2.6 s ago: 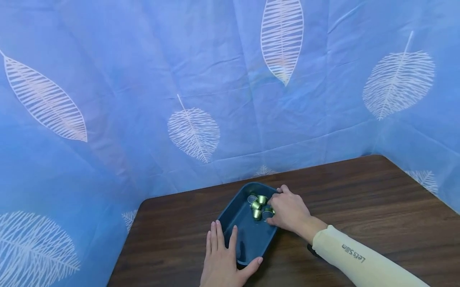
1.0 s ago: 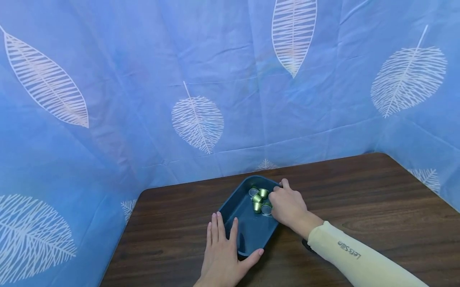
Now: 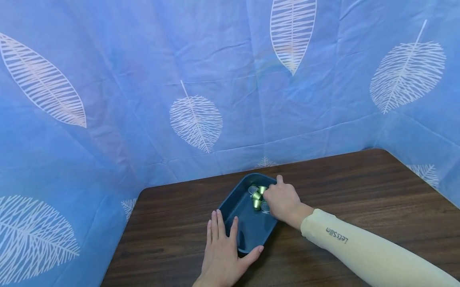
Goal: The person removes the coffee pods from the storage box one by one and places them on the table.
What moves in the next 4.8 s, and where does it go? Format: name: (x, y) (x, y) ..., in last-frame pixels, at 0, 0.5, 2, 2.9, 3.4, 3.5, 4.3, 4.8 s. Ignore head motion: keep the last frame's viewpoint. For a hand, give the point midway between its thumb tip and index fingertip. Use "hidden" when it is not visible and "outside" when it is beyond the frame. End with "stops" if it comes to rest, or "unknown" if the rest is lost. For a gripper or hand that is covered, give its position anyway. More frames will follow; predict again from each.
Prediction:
right hand: (277, 206) (277, 205) (276, 205) (268, 204) (268, 202) (269, 202) (269, 200) (270, 198)

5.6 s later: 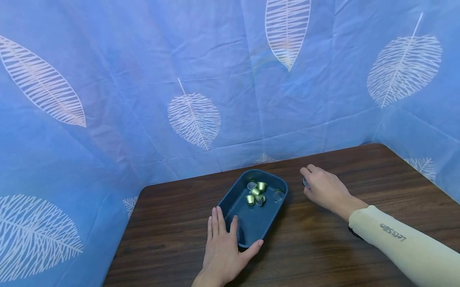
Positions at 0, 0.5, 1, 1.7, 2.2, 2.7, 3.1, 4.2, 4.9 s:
green coffee pod with silver lid: (306, 183) (315, 190) stops
right hand: (309, 182) (319, 187) (319, 190) (315, 188) (303, 179) (283, 180) (275, 185) (262, 193) (257, 191)

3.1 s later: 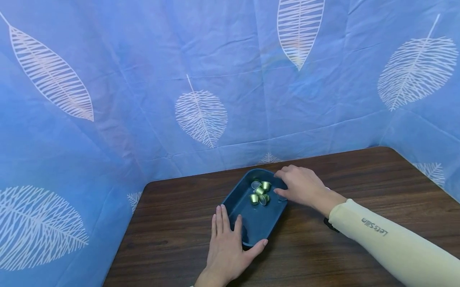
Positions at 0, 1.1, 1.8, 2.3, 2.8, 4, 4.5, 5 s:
right hand: (281, 185) (267, 192) (262, 191) (263, 192) (267, 200) (275, 202) (273, 201) (269, 198)

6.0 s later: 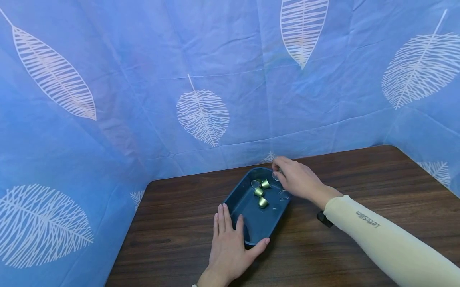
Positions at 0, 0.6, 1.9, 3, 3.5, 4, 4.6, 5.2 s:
green coffee pod with silver lid: (277, 175) (294, 172) (336, 173) (345, 190) stops
right hand: (280, 174) (294, 172) (336, 174) (345, 190) (345, 189) (343, 186) (346, 190) (343, 181)

